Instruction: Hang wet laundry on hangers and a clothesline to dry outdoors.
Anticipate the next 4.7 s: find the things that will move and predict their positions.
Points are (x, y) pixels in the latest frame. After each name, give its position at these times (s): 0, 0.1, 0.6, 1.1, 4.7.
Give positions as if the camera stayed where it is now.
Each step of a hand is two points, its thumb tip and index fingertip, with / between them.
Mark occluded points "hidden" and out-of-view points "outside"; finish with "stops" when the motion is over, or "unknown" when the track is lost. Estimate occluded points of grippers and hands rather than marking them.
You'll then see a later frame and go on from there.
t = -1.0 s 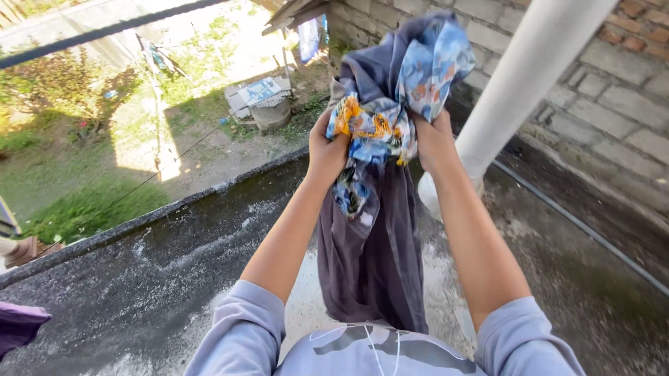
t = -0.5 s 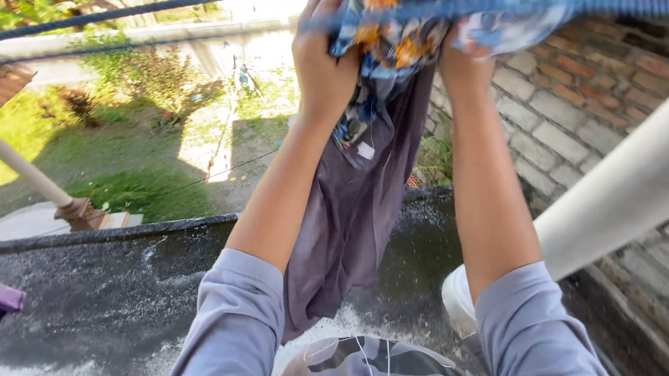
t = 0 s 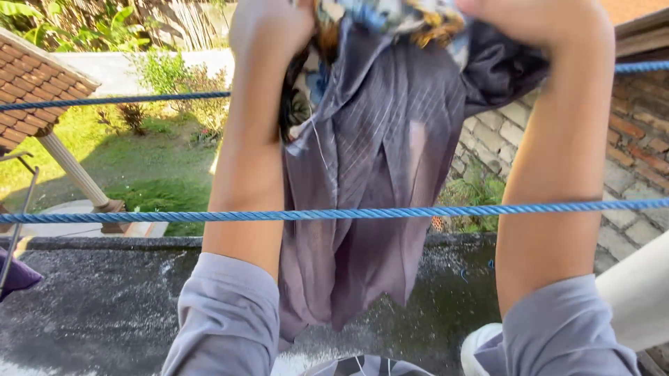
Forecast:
gray-purple sheet with floral print: (374, 171) (377, 163) (385, 175) (409, 159) (417, 201)

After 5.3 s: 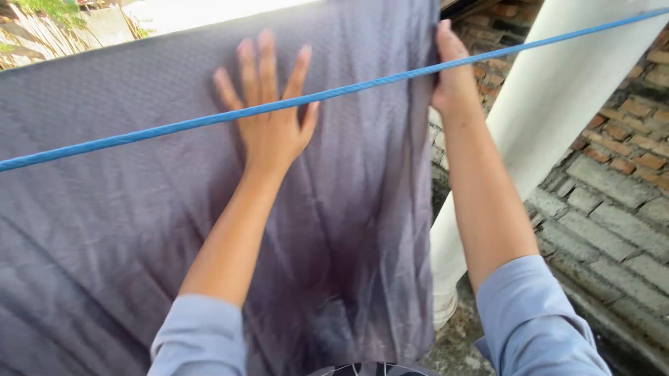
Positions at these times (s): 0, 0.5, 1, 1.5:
gray-purple sheet with floral print: (240, 198) (244, 185) (266, 203) (224, 233)
left hand: (316, 97)/(305, 50) (378, 48)/(374, 4) (305, 109)/(298, 61) (318, 308)/(314, 276)
right hand: (445, 20)/(427, 25) outside/(420, 9) (450, 34)/(480, 21) (381, 273)/(378, 243)

